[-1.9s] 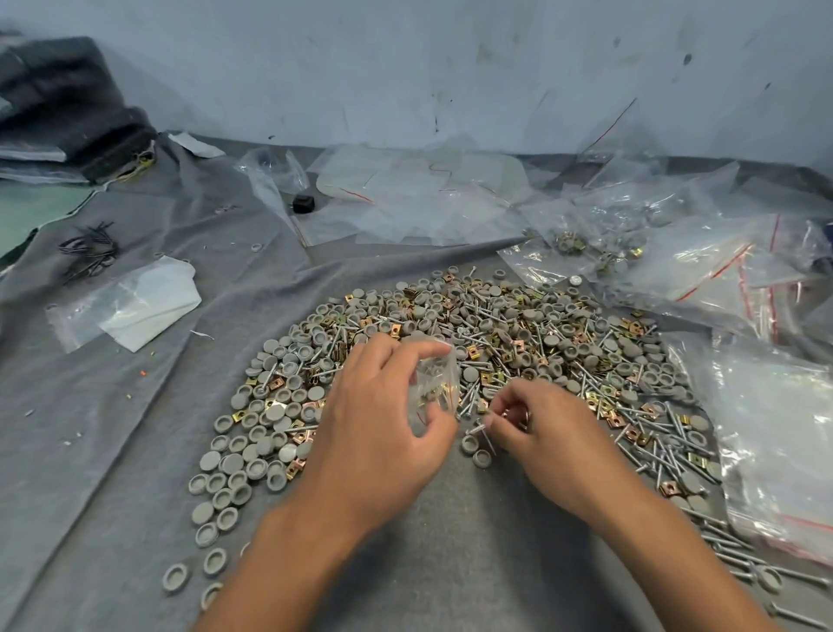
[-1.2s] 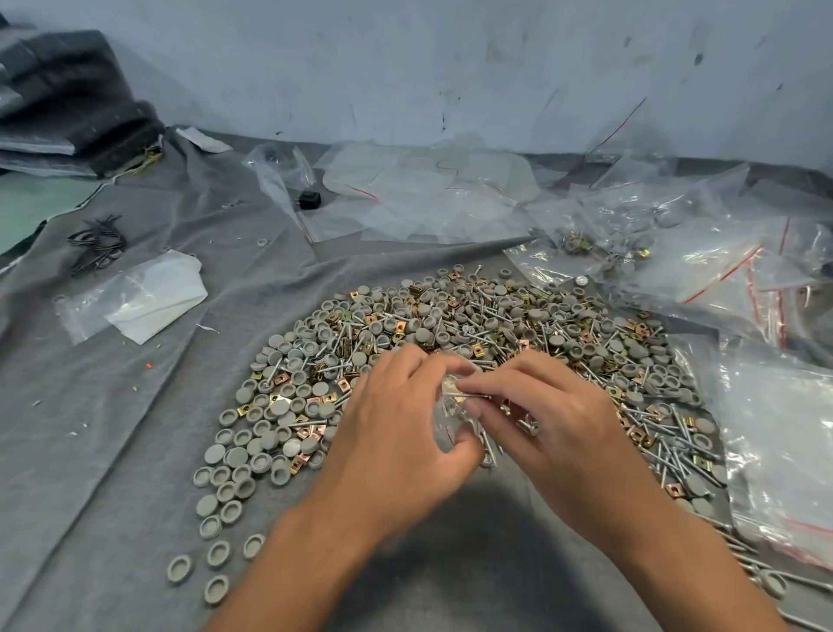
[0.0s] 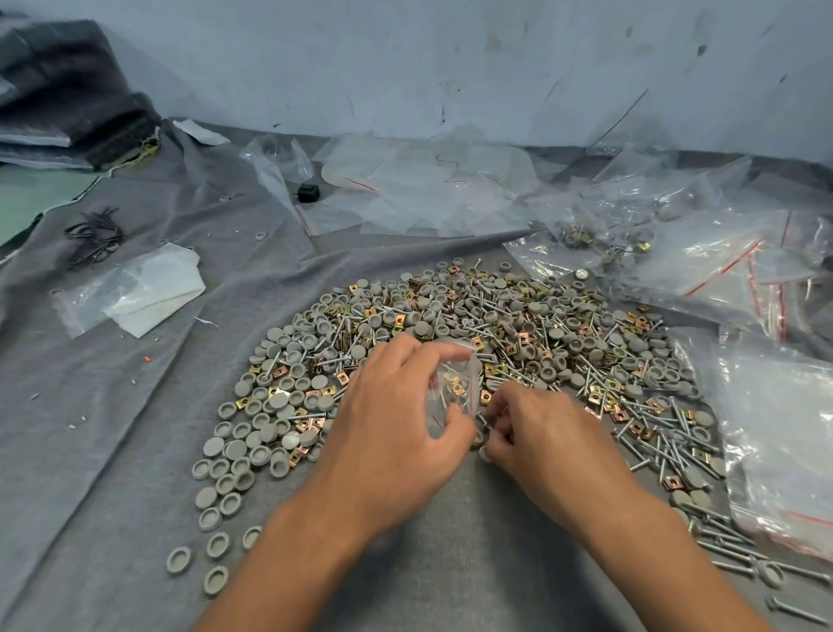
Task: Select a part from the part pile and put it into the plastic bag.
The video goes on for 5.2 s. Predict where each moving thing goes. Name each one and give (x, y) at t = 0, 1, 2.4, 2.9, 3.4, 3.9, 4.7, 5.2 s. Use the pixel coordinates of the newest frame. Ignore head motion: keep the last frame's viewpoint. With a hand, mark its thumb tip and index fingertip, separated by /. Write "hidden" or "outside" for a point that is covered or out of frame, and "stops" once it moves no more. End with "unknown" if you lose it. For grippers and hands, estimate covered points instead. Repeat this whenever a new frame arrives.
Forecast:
clear zip bag: (453, 388) (427, 360) (436, 371) (347, 331) (336, 324) (415, 399) (352, 325) (358, 326)
grey plastic cap: hidden hidden hidden (390, 480) (448, 389) (423, 379) hidden hidden
grey plastic cap: hidden hidden hidden hidden (383, 490) (387, 480) (393, 467) (391, 474)
left hand: (463, 403)/(473, 349) (441, 369)/(444, 308) (456, 385)/(460, 325) (337, 327)/(352, 259) (341, 336)/(362, 273) (442, 408)/(462, 364) (353, 330)/(375, 284) (358, 334)/(379, 286)
right hand: (486, 425)/(488, 410) (480, 421)/(478, 397) (497, 432)/(494, 424) (377, 493)/(370, 462) (442, 401)/(433, 385) (428, 396)/(427, 378) (379, 479)/(383, 459) (384, 478)/(380, 463)

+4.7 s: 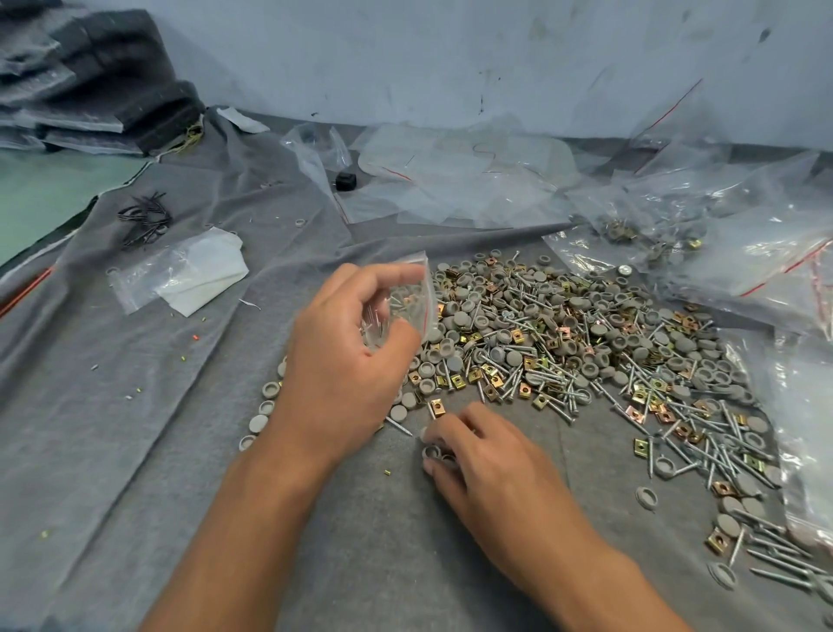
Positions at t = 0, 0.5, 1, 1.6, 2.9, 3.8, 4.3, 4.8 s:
clear zip bag: (404, 310) (409, 311) (458, 362) (479, 374) (444, 343) (451, 350) (458, 360) (472, 380)
grey plastic cap: (433, 453) (431, 461) (514, 339) (518, 412) hidden hidden hidden hidden
brass clip nut: hidden hidden hidden hidden (495, 378) (500, 388) (516, 386) (491, 366)
left hand: (404, 315)/(427, 270) (408, 319)/(430, 273) (465, 374)/(488, 320) (490, 388)/(514, 335) (455, 358)/(472, 304) (458, 365)/(481, 312) (473, 374)/(491, 321) (490, 390)/(507, 338)
right hand: (418, 464)/(422, 446) (424, 464)/(419, 449) (515, 345)/(515, 331) (541, 343)/(550, 343) (490, 392)/(483, 359) (501, 398)/(496, 383) (518, 385)/(515, 379) (498, 376)/(501, 358)

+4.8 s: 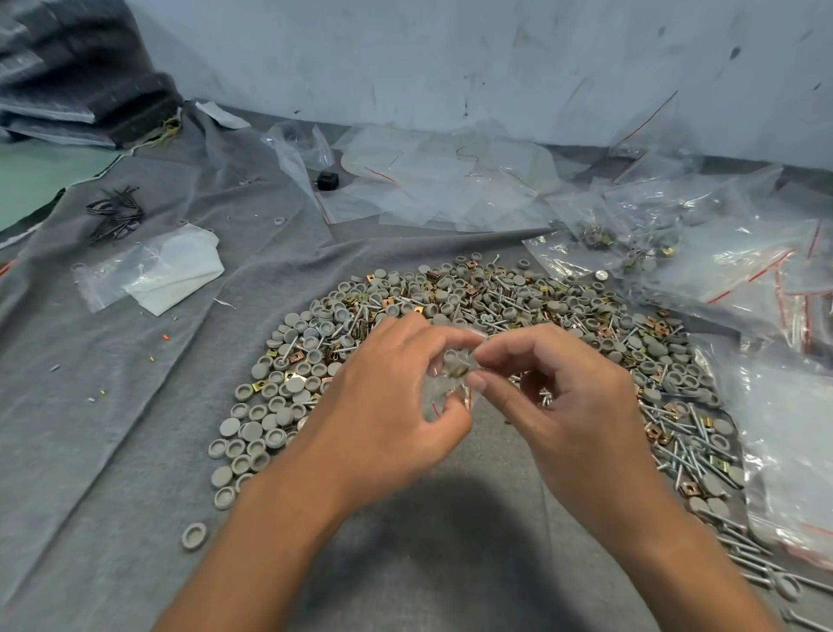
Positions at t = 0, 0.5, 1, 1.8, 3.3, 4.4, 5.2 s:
clear zip bag: (448, 383) (447, 384) (429, 360) (424, 357) (386, 331) (401, 338) (445, 382)
grey plastic cap: hidden hidden hidden hidden hidden (471, 416) (415, 523)
left hand: (465, 393)/(483, 341) (467, 394)/(485, 341) (439, 374)/(461, 320) (435, 371)/(455, 317) (399, 342)/(415, 288) (412, 350)/(430, 294) (464, 396)/(479, 342)
right hand: (473, 379)/(476, 361) (482, 373)/(488, 355) (451, 414)/(461, 375) (480, 389)/(471, 397) (446, 405)/(436, 366) (460, 421)/(456, 410) (471, 374)/(466, 348)

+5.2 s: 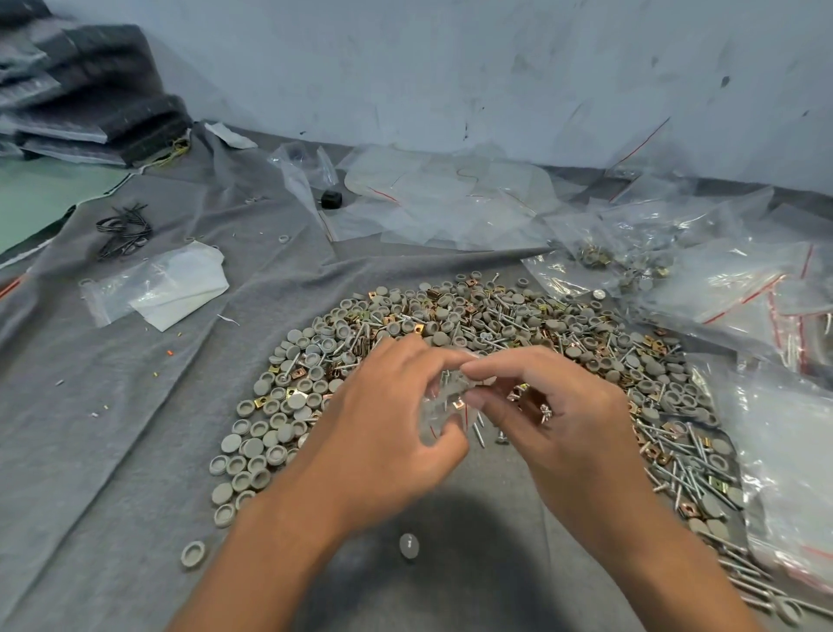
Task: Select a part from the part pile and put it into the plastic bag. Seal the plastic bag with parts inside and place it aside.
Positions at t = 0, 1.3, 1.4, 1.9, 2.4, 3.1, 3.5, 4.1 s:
clear zip bag: (445, 401) (487, 404) (491, 400) (486, 396) (498, 418) (490, 428) stops
left hand: (463, 416)/(478, 362) (483, 396)/(451, 337) (470, 393)/(449, 349) (448, 346)/(443, 337) (488, 376)/(439, 308) (490, 391)/(465, 320) (501, 398)/(478, 324) (493, 399)/(468, 338)
right hand: (470, 394)/(465, 368) (555, 363)/(543, 365) (562, 362)/(545, 365) (559, 363)/(541, 368) (549, 367)/(533, 375) (528, 382)/(520, 387) (520, 394)/(514, 401) (525, 395)/(521, 403)

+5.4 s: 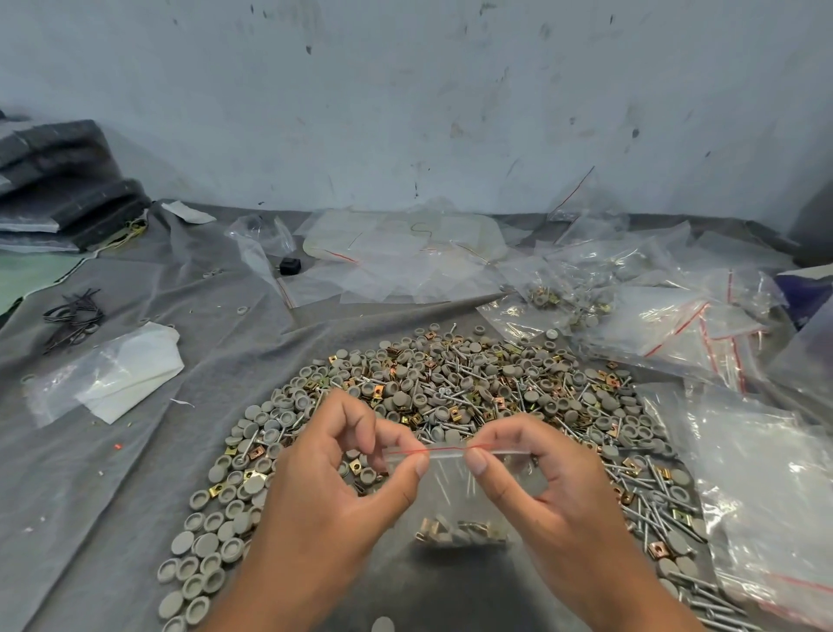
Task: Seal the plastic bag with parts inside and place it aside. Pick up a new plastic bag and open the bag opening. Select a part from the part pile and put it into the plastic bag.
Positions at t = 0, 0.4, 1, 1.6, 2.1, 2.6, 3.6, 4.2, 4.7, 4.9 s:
clear zip bag: (458, 498) (462, 497) (511, 374) (557, 299) stops
clear zip bag: hidden hidden hidden (798, 507) (710, 440) (393, 422) (407, 429) (419, 452) (418, 448) (419, 456)
left hand: (426, 459)/(368, 455) (435, 464)/(376, 431) (390, 437)/(372, 385) (405, 437)/(396, 386) (467, 452)/(461, 429) (366, 402)/(378, 411) (469, 508)/(449, 487) (429, 494)/(430, 481) (392, 469)/(426, 459) (390, 476)/(410, 437)
right hand: (470, 450)/(465, 456) (474, 453)/(464, 453) (528, 293)/(528, 294) (727, 496)/(729, 454) (754, 397)/(696, 403) (591, 384)/(477, 422) (466, 459)/(471, 438) (423, 486)/(452, 441) (443, 485)/(455, 450) (443, 498)/(448, 462)

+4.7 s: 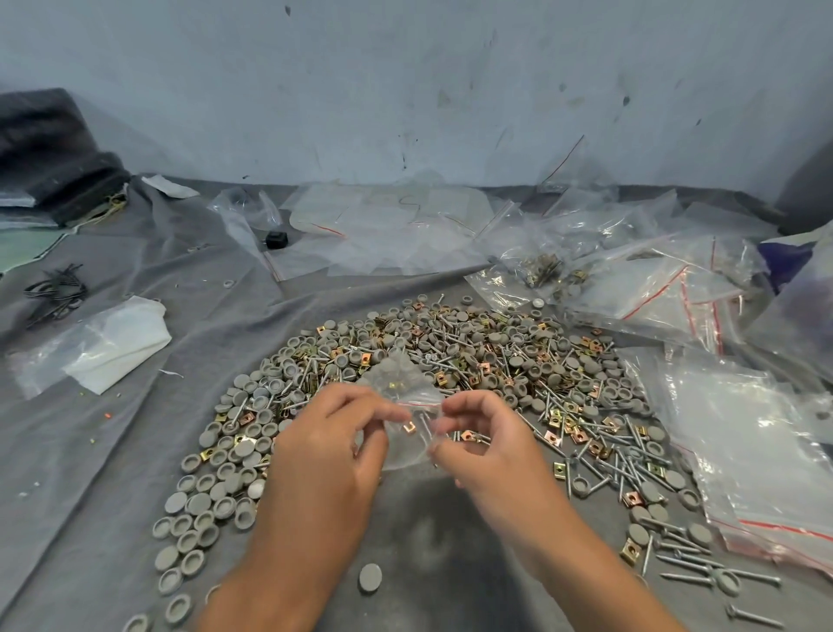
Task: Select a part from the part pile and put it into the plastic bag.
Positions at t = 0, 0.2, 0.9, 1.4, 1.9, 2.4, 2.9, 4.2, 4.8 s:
clear zip bag: (401, 408) (402, 415) (413, 415) (410, 420) (406, 426) stops
grey plastic cap: hidden hidden (520, 399) (513, 379) (423, 441) (400, 455) (395, 454) (401, 457) (395, 452)
left hand: (375, 428)/(407, 416) (373, 435)/(393, 397) (380, 438)/(425, 417) (437, 445)/(421, 401) (431, 463)/(430, 422) (437, 458)/(425, 406) (435, 458)/(422, 405) (436, 466)/(425, 412) (433, 466)/(424, 408)
right hand: (426, 443)/(437, 409) (425, 454)/(430, 421) (511, 403)/(503, 391) (508, 380)/(501, 372) (421, 442)/(409, 418) (533, 415)/(530, 387) (538, 406)/(533, 390) (452, 406)/(450, 391) (502, 448)/(505, 425)

